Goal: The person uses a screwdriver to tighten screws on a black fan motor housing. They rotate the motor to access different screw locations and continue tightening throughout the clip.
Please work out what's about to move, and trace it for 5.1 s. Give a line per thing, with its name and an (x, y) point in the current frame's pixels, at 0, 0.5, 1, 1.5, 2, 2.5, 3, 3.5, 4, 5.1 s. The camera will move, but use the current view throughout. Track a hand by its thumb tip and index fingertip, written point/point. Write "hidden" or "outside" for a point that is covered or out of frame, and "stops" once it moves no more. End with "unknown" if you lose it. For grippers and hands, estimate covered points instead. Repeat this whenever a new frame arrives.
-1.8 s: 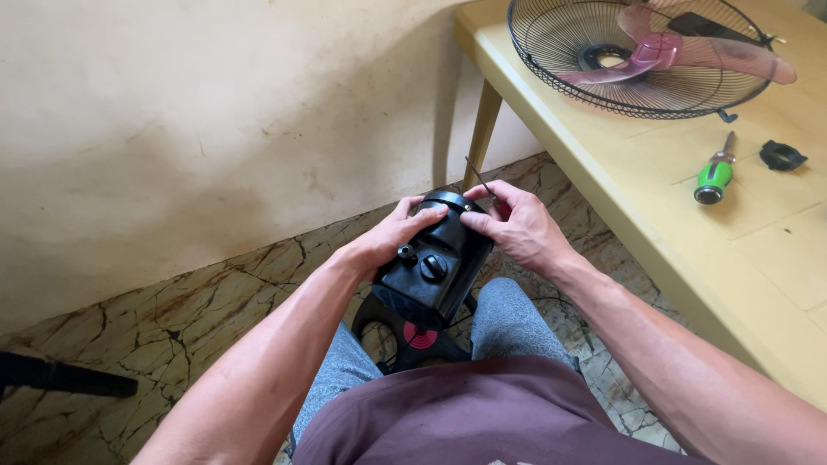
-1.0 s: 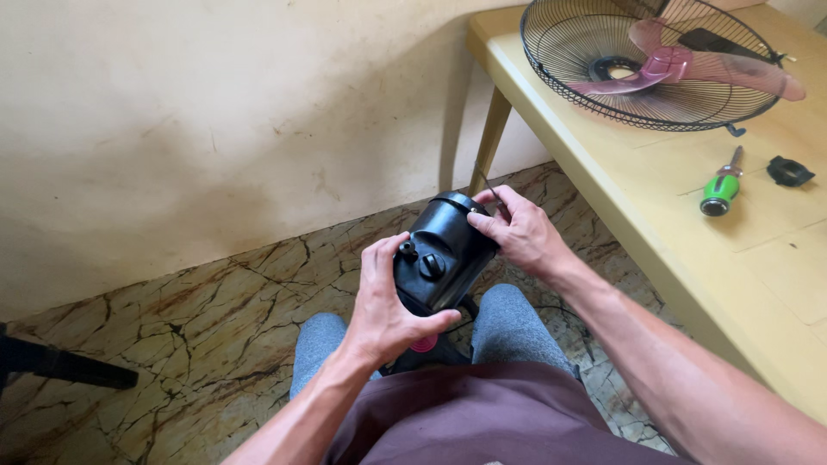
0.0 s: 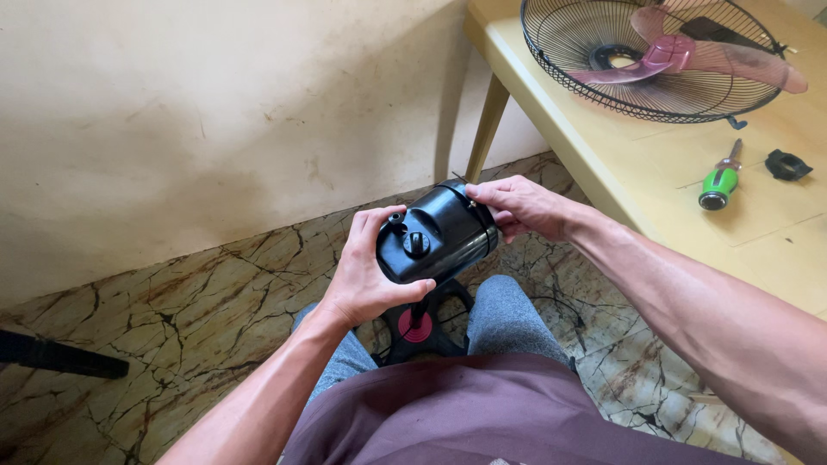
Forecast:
thin metal screwdriver shaft: (464, 180) (461, 175) (463, 178) (463, 180) (506, 203) (495, 196) (490, 195) (494, 188) (486, 194) (479, 200)
left hand: (427, 286)/(402, 208) (421, 288)/(414, 185) (438, 277)/(447, 174) (430, 278)/(460, 184) stops
right hand: (471, 186)/(484, 216) (462, 192)/(476, 211) (460, 191)/(464, 213) (466, 196)/(465, 216) (528, 202)/(526, 196) (512, 190)/(510, 179) (506, 185)/(511, 177) (506, 184)/(507, 175) (494, 184)/(533, 174) (493, 194)/(533, 182)

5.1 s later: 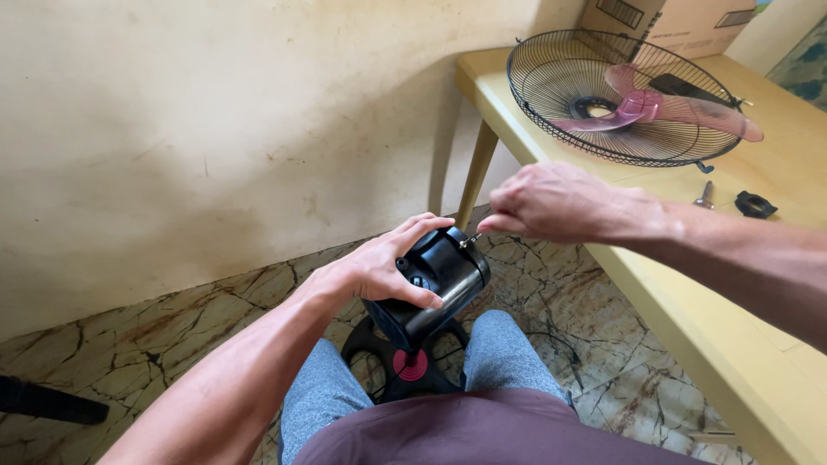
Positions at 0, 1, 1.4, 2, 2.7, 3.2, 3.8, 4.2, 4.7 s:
right hand: (487, 233)/(522, 222) (490, 236)/(490, 207) (479, 239)/(508, 238) (499, 227)/(483, 227) (499, 232)/(489, 225) (493, 238)/(490, 219) (482, 223)/(497, 230) (483, 245)/(489, 229) (494, 243)/(491, 226)

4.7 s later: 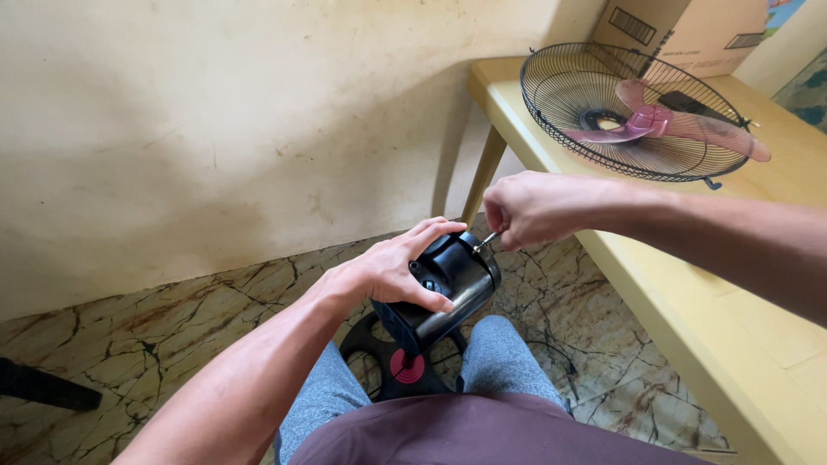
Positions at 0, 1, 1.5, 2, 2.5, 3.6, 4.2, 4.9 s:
right hand: (505, 246)/(502, 229) (507, 235)/(499, 227) (483, 227)/(499, 226) (488, 235)/(501, 224) (512, 227)/(505, 220) (514, 226)/(512, 222) (526, 225)/(520, 228) (517, 227)/(507, 229)

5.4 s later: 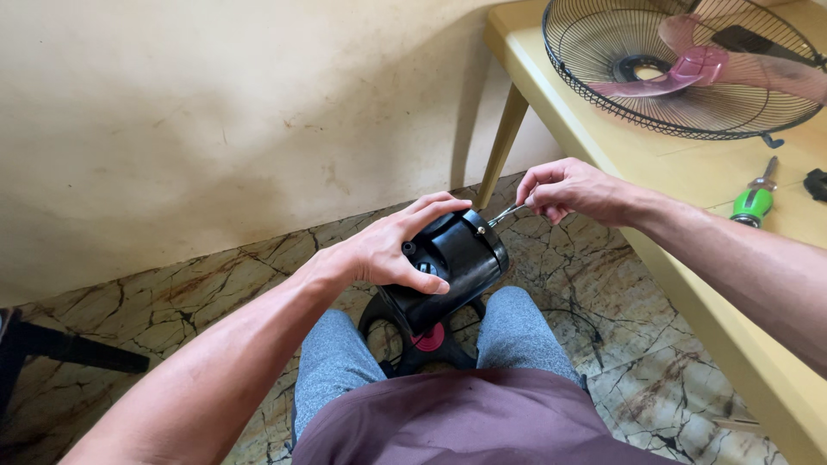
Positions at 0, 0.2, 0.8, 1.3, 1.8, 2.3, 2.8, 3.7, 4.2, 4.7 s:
thin metal screwdriver shaft: (510, 212) (509, 214) (505, 219) (501, 233) (499, 232) (500, 229) (503, 231) (500, 235) stops
left hand: (438, 293)/(467, 203) (439, 291)/(467, 203) (447, 288)/(467, 199) (466, 285)/(461, 195) (469, 284)/(458, 193) (468, 286)/(460, 194) (465, 286)/(461, 198) (455, 297)/(457, 197) stops
right hand: (530, 202)/(521, 206) (528, 206)/(519, 209) (535, 222)/(527, 234) (518, 246)/(519, 247) (508, 246)/(515, 239) (513, 238)/(513, 229) (516, 245)/(513, 242) (519, 239)/(516, 233) (507, 230)/(512, 231) (504, 230)/(494, 248)

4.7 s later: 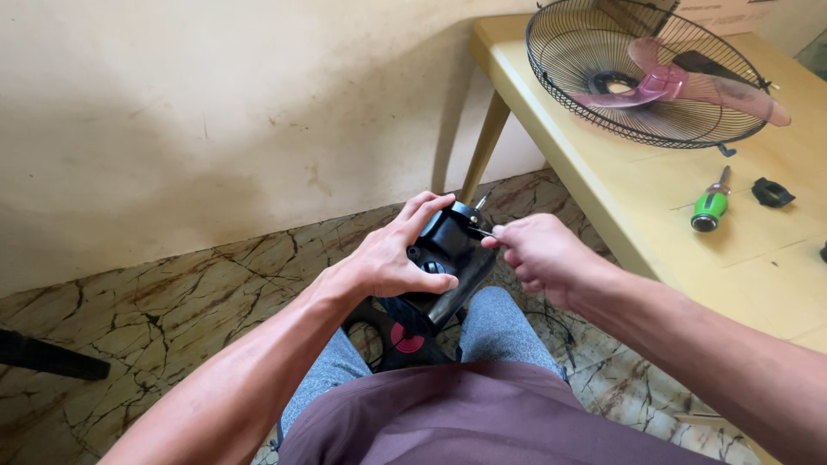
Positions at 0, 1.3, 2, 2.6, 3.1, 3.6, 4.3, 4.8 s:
thin metal screwdriver shaft: (483, 232) (481, 229) (479, 229) (484, 237) (483, 237) (499, 217) (470, 194) (471, 195)
left hand: (448, 289)/(451, 199) (440, 297)/(457, 227) (440, 297)/(460, 228) (444, 301)/(461, 228) (440, 297)/(456, 219) (440, 294)/(450, 215) (449, 287)/(446, 214) (456, 272)/(441, 202)
right hand: (493, 228)/(483, 245) (484, 232)/(485, 247) (485, 224)/(494, 244) (484, 240)/(487, 255) (499, 243)/(503, 247) (514, 221)/(516, 215) (478, 223)/(482, 206) (482, 223)/(481, 205)

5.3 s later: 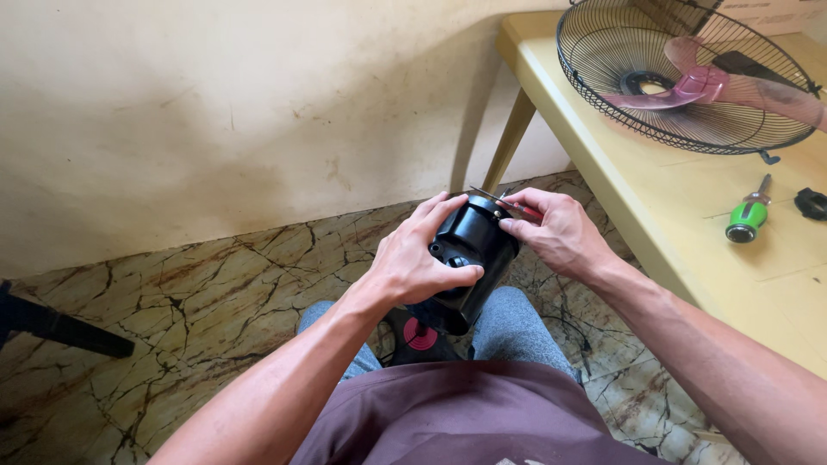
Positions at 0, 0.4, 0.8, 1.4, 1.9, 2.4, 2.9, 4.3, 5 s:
thin metal screwdriver shaft: (491, 196) (490, 200) (505, 206) (519, 262) (525, 259) (525, 251) (535, 213) (520, 202) (512, 198)
left hand: (473, 275)/(463, 194) (473, 273)/(459, 192) (472, 274)/(466, 193) (469, 279)/(473, 188) (467, 298)/(479, 189) (483, 285)/(475, 189) (483, 287)/(478, 190) (474, 292)/(477, 196) (476, 291)/(475, 194)
right hand: (504, 225)/(501, 208) (503, 226)/(499, 211) (505, 230)/(503, 215) (500, 270)/(476, 267) (506, 271)/(486, 262) (516, 257)/(494, 267) (554, 228)/(546, 215) (545, 199)/(533, 195) (519, 190)/(517, 181)

